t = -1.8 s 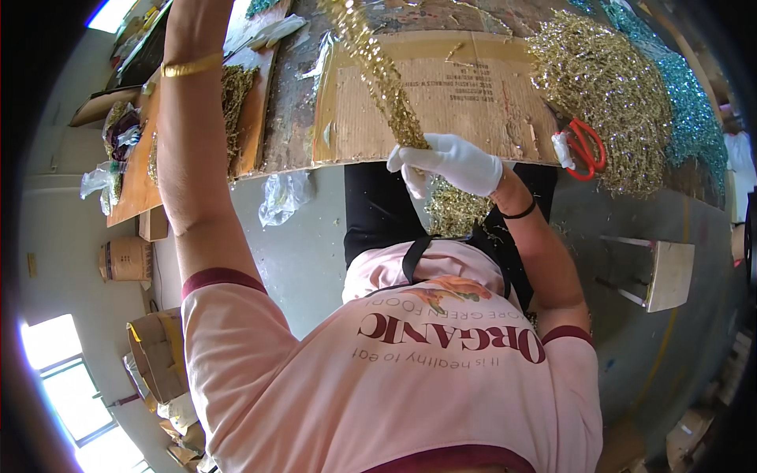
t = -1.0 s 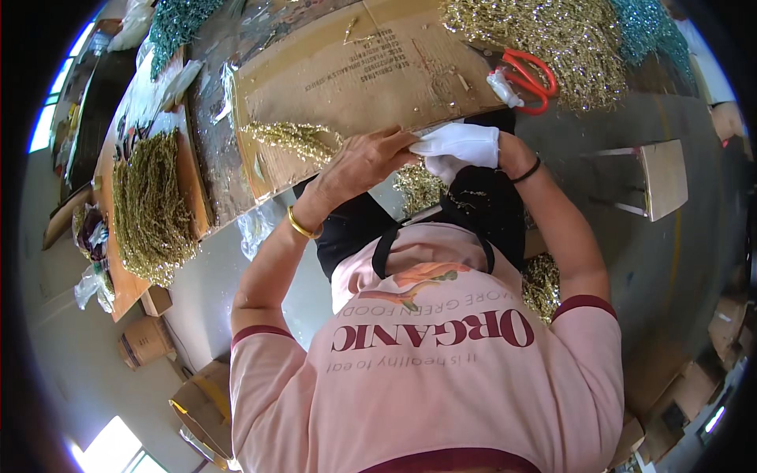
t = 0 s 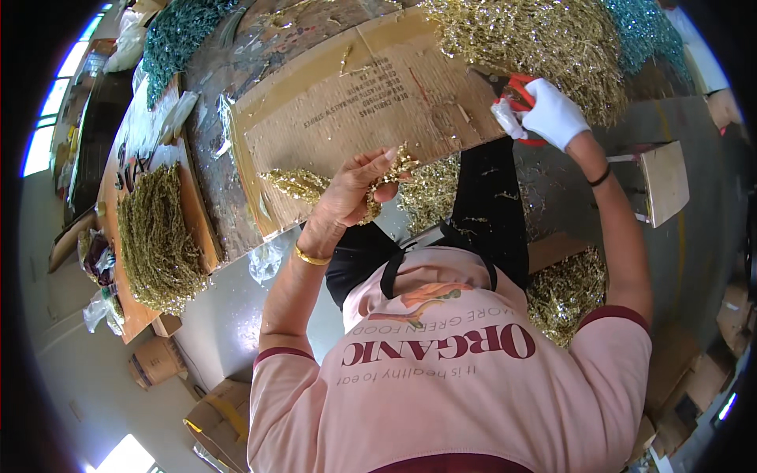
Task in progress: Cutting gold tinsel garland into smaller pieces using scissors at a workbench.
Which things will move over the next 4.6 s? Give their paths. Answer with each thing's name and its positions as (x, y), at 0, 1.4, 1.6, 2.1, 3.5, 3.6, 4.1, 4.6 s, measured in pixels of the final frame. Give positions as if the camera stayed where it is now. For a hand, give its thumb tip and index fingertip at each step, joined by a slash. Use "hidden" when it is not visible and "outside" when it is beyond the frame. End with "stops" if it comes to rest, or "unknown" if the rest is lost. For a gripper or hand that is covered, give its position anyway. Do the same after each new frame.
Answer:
red-handled scissors: (509, 90) (469, 180) (467, 182) (464, 184) (511, 90) stops
gold tinsel bundle: (324, 189) (333, 193) (333, 192) (335, 194) (370, 188) (374, 174) (353, 147) (293, 165)
left hand: (389, 151)/(409, 162) (412, 160)/(417, 160) (412, 160)/(418, 160) (416, 162)/(419, 164) (352, 152)/(344, 123) (285, 170)/(282, 149) (262, 191)/(259, 185) (219, 213)/(217, 204)
right hand: (520, 110)/(530, 91) (457, 215)/(472, 195) (461, 218)/(468, 196) (460, 212)/(471, 193) (444, 152)/(429, 131) (452, 145)/(441, 128) (448, 127)/(440, 85) (374, 152)/(359, 127)

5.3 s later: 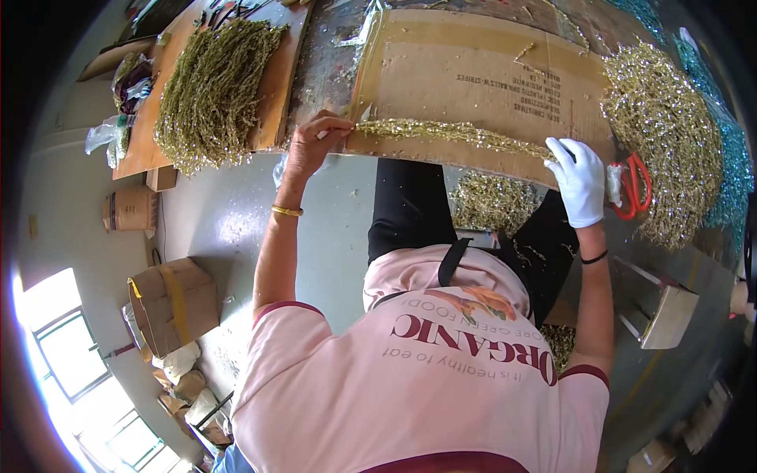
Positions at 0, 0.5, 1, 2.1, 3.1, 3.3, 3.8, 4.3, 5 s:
red-handled scissors: (630, 183) (630, 183) (630, 183) (630, 183) (630, 183) (625, 172) (626, 170) (589, 234) (576, 222)
gold tinsel bundle: (459, 134) (467, 141) (466, 141) (462, 136) (479, 142) stops
left hand: (344, 131)/(348, 126) (334, 133)/(337, 126) (328, 132)/(332, 125) (340, 131)/(341, 124) (548, 170)/(554, 165) (547, 169)/(554, 166) (547, 170)/(554, 167) (547, 174)/(555, 169) (545, 177)/(554, 171)
right hand: (552, 162)/(553, 140) (568, 175)/(577, 155) (561, 167)/(570, 149) (570, 174)/(574, 161) (603, 180)/(617, 167) (617, 198)/(634, 182) (625, 193)/(637, 188) (575, 241)/(562, 240) (548, 247)/(554, 241)

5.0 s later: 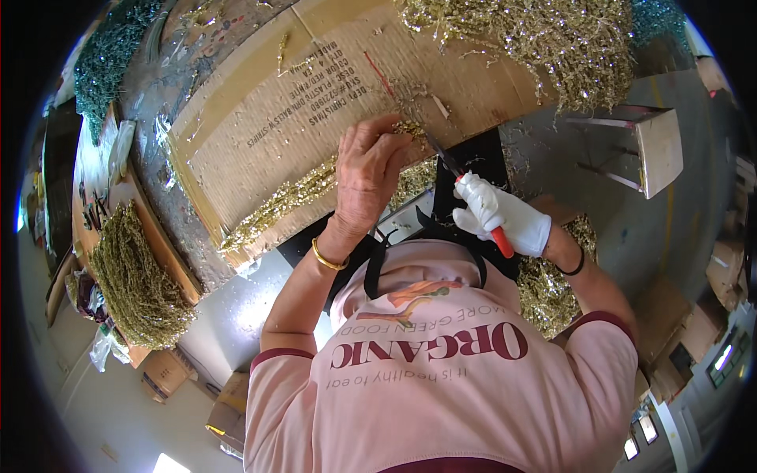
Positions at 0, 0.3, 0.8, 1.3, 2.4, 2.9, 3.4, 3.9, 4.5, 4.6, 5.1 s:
red-handled scissors: (461, 180) (458, 187) (456, 188) (439, 187) (438, 187) (439, 187) (443, 186) (442, 189) (447, 184) (452, 183) (470, 182)
left hand: (403, 150)/(404, 139) (406, 148)/(406, 140) (406, 146)/(409, 137) (397, 148)/(397, 137) (396, 149)/(400, 142) (398, 150)/(402, 145) (397, 151)/(403, 144) (400, 154)/(405, 146) (403, 154)/(407, 144) (404, 152)/(402, 137) (377, 159)/(377, 131)
right hand: (452, 222)/(459, 205) (446, 226)/(449, 200) (449, 225)/(451, 208) (416, 235)/(435, 195) (422, 226)/(435, 196) (435, 214)/(441, 207) (440, 213)/(452, 200) (432, 209)/(437, 203) (437, 203)/(446, 196) (437, 201)/(445, 195) (464, 186)/(450, 190)

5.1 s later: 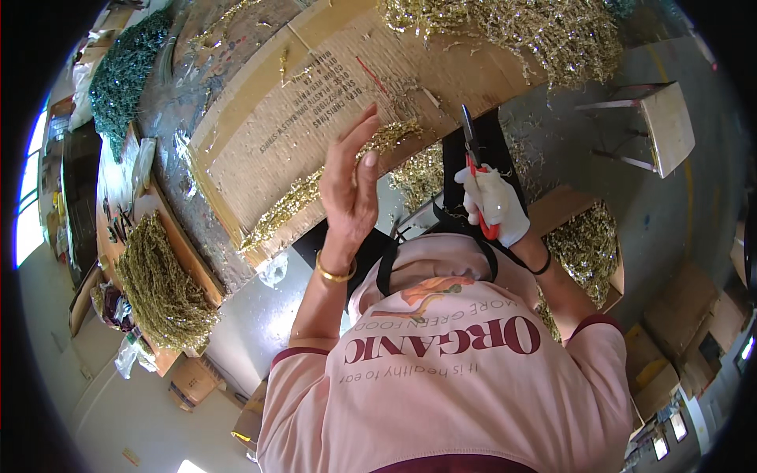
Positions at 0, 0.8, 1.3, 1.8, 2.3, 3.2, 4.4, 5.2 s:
red-handled scissors: (475, 168) (485, 129) (467, 116) (477, 139) (472, 139) (478, 140) (504, 75) (493, 49)
gold tinsel bundle: (315, 186) (305, 198) (188, 381) hidden hidden hidden hidden hidden
left hand: (377, 148)/(375, 122) (259, 250)/(248, 241) (163, 410)/(151, 387) (128, 206)/(129, 201) outside outside unknown
right hand: (473, 174)/(460, 180) (483, 135)/(459, 145) (470, 121)/(448, 136) (462, 152)/(456, 150) (465, 147)/(456, 148) (464, 155)/(459, 147) (496, 94)/(513, 78) (497, 61)/(506, 41)

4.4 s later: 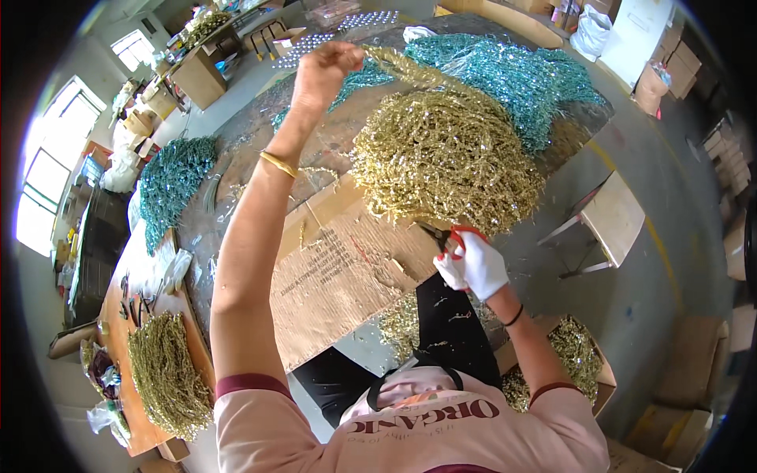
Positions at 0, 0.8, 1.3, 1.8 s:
red-handled scissors: (451, 239) (443, 220) (459, 208) (459, 208)
gold tinsel bundle: (432, 78) (276, 141) (307, 266) (310, 311)
left hand: (361, 59)/(362, 53) (221, 76)/(227, 61) (193, 223)/(201, 203) (234, 338)/(231, 328)
right hand: (440, 256)/(453, 241) (440, 231)/(446, 213) (290, 261)/(288, 220) (420, 276)/(407, 261)

